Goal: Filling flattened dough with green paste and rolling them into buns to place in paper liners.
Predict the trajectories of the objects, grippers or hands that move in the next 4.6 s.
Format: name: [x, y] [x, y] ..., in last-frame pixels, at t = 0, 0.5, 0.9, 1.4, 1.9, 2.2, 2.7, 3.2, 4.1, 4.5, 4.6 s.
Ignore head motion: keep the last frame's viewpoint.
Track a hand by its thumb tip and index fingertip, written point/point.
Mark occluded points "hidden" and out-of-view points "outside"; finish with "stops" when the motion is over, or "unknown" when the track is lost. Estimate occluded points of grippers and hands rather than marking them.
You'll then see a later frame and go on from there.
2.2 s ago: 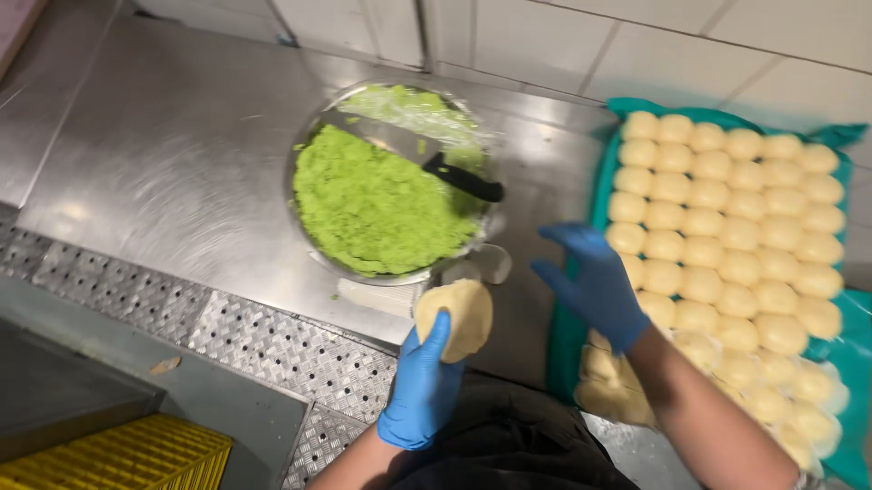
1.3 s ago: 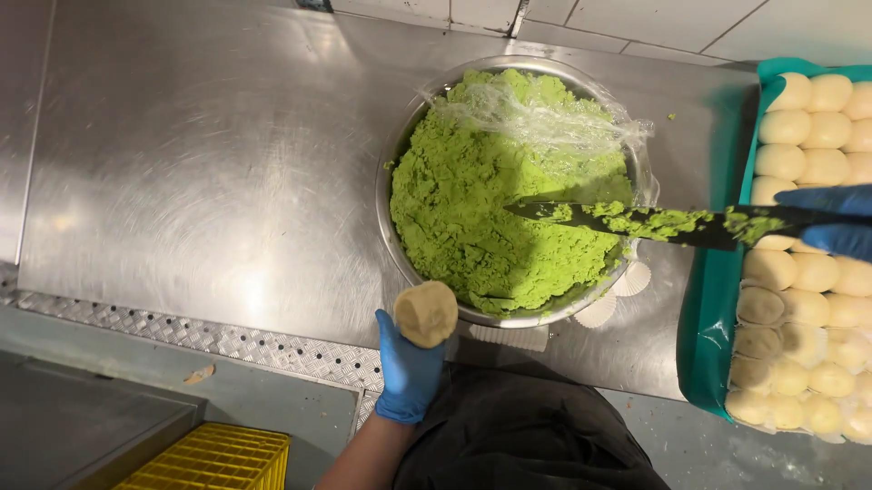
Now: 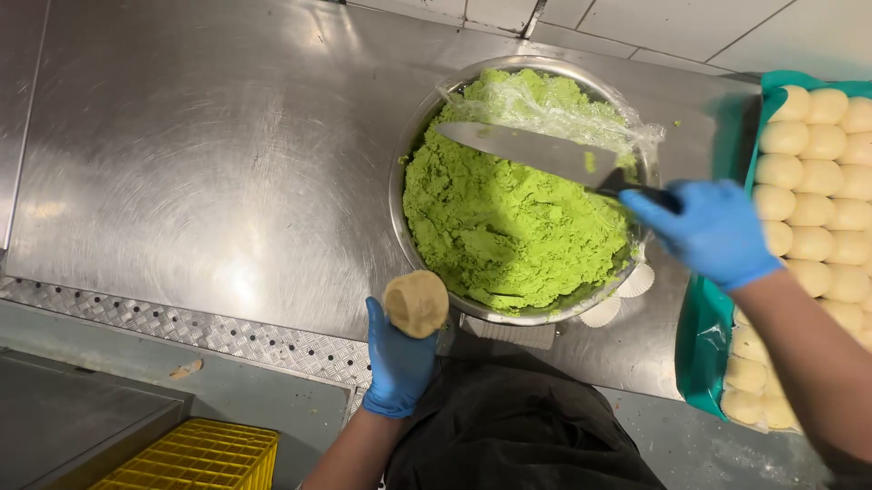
dough wrapper / bun: [416, 304] [428, 308] [430, 304] [444, 297] [471, 283] [472, 290] [476, 282] [502, 273] [427, 279] [431, 275] [445, 275]
lump of green paste: hidden hidden hidden [571, 210] [610, 224] [611, 239] [618, 242] [509, 272] [430, 278] [437, 273] [452, 274]
left hand: [380, 304]/[411, 283] [381, 305]/[417, 282] [386, 303]/[422, 281] [401, 292]/[436, 272] [428, 277]/[462, 255] [430, 282]/[465, 262] [435, 273]/[470, 253] [480, 257]/[514, 241] [395, 267]/[431, 252] [389, 268]/[432, 247] [405, 267]/[441, 244]
right hand: [667, 222]/[634, 194] [484, 262]/[477, 229] [533, 263]/[536, 239] [565, 229]/[561, 201] [616, 207]/[605, 198] [614, 222]/[612, 209] [626, 198]/[607, 224] [507, 295]/[509, 258] [525, 271]/[525, 251] [559, 250]/[555, 231] [562, 251]/[556, 227]

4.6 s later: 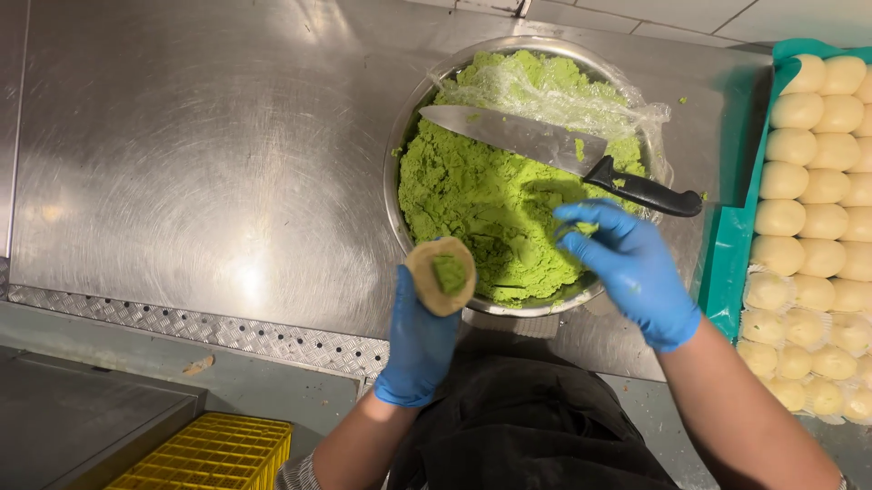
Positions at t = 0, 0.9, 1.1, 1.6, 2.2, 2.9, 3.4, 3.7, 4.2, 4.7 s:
dough wrapper / bun: [441, 275] [536, 266] [537, 270] [458, 265] [522, 289] [668, 342] [804, 400] outside outside outside
lump of green paste: [448, 274] [538, 270] [542, 277] [461, 261] [522, 287] [669, 338] [823, 400] outside outside outside
left hand: [400, 269]/[437, 243] [512, 249]/[547, 235] [515, 250]/[550, 239] [434, 248]/[459, 234] [514, 286]/[527, 256] [668, 336]/[681, 308] [837, 409]/[827, 373] outside outside outside
right hand: [562, 244]/[554, 220] [537, 295]/[533, 255] [534, 302]/[533, 265] [572, 239]/[580, 227] [588, 299]/[585, 274] [731, 360]/[721, 336] [855, 402]/[855, 384] outside outside outside

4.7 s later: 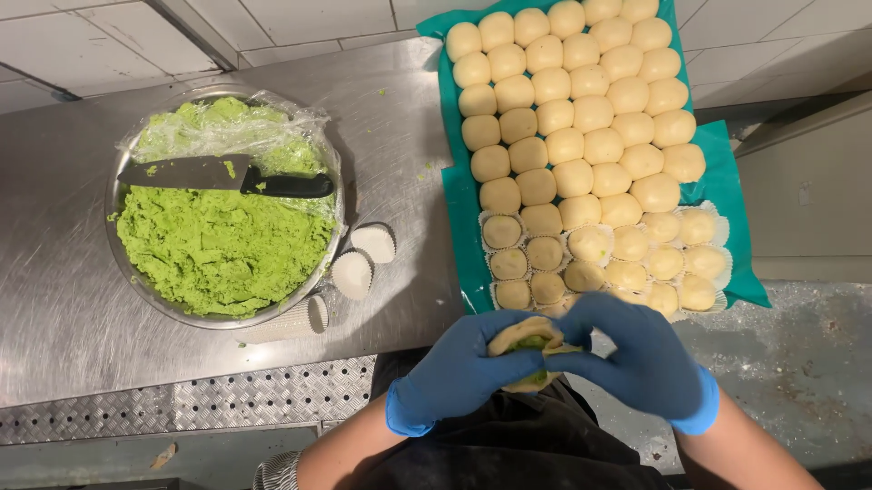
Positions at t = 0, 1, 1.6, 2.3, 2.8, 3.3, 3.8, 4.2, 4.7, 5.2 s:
dough wrapper / bun: [529, 353] [543, 353] [527, 343] [531, 339] [537, 354] [543, 351] [539, 342] [543, 370] [534, 345] [545, 352]
lump of green paste: [530, 351] [550, 352] [534, 359] [535, 352] [534, 357] [535, 346] [536, 335] [541, 339] [548, 343] [555, 347]
left hand: [535, 354]/[552, 330] [531, 342]/[558, 314] [541, 342]/[553, 308] [540, 335]/[560, 303] [531, 331]/[560, 304] [546, 345]/[567, 314] [539, 343]/[560, 301] [552, 356]/[564, 340] [540, 349]/[561, 313] [549, 360]/[564, 319]
right hand: [555, 364]/[565, 333] [575, 335]/[581, 328] [568, 351]/[573, 333] [564, 339]/[575, 330] [570, 356]/[575, 342] [556, 374]/[570, 349] [561, 350]/[569, 329] [554, 387]/[555, 348] [556, 363]/[572, 352] [563, 361]/[575, 346]

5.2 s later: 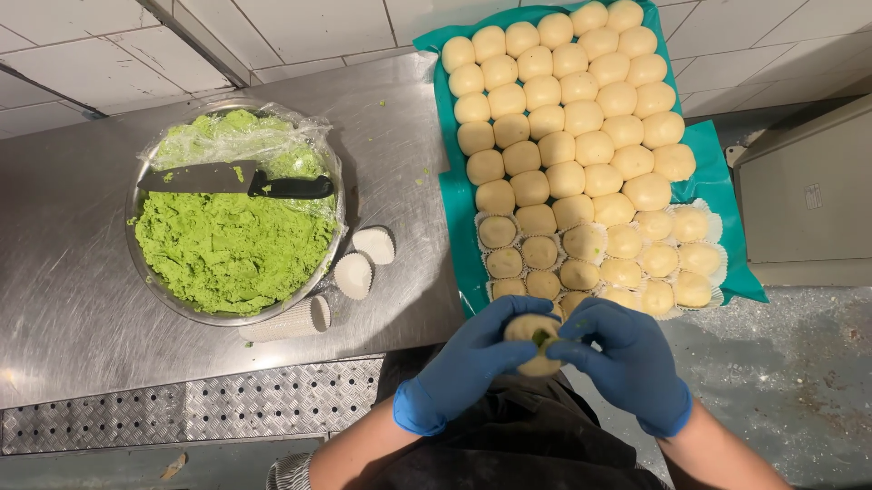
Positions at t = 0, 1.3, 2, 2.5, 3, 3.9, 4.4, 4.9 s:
dough wrapper / bun: [534, 344] [517, 379] [533, 362] [466, 325] [432, 333] [455, 367] [468, 358] [480, 350]
left hand: [534, 349]/[550, 311] [473, 294]/[564, 296] [571, 401]/[544, 287] [464, 297]/[474, 294] [398, 284]/[447, 283] [347, 312]/[471, 224] [369, 304]/[484, 239] [348, 311]/[463, 236]
right hand: [554, 355]/[565, 340] [524, 396]/[537, 374] [550, 346]/[545, 328] [764, 314]/[681, 273] [597, 317]/[573, 286] [467, 404]/[459, 373] [458, 391]/[445, 362] [467, 376]/[464, 341]

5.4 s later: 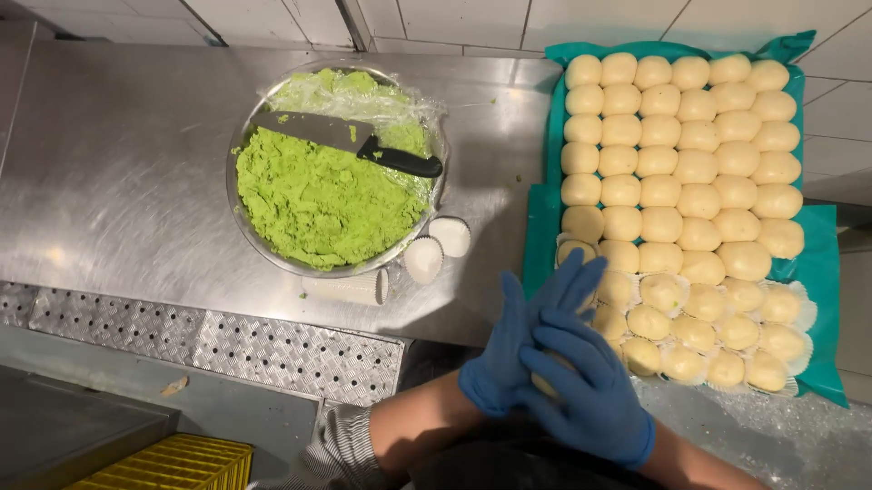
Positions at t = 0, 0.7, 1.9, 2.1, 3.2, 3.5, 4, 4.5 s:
dough wrapper / bun: [550, 377] hidden hidden hidden hidden [652, 338] [637, 307] [713, 333]
white paper liner: [450, 235] [552, 258] [620, 301] [620, 302] [582, 294] [582, 301] [609, 329] [535, 265]
white paper liner: hidden [547, 256] [610, 290] [609, 291] [480, 210] stops
left hand: [516, 286]/[581, 254] [532, 246]/[524, 234] [587, 305]/[613, 268] [583, 304]/[611, 268] [549, 280]/[543, 226] [564, 291]/[588, 274] [592, 296]/[612, 301] [516, 254]/[526, 251]
right hand: [528, 381]/[537, 340] [624, 326]/[627, 300] [619, 316]/[638, 287] [620, 316]/[638, 290] [605, 303]/[612, 308] [641, 315]/[633, 310] [649, 318]/[644, 279] [751, 325]/[687, 292]

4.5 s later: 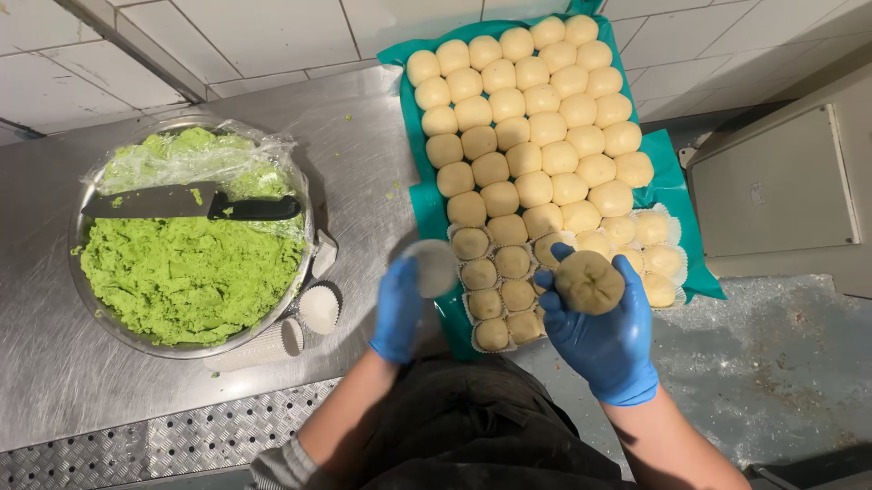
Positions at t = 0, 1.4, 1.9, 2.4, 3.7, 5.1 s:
dough wrapper / bun: [589, 282] [528, 358] [516, 348] [518, 343] [484, 335] [514, 369]
white paper liner: [431, 268] [394, 274] stops
left hand: [412, 262]/[424, 254] [532, 392]/[532, 268] [483, 285]/[558, 292] [551, 360]/[543, 326] [449, 296]/[479, 313] [475, 373]/[522, 294]
right hand: [614, 264]/[557, 252] [535, 386]/[545, 363] [509, 385]/[530, 354] [648, 391]/[601, 346] [641, 339]/[632, 295] [539, 351]/[538, 341]

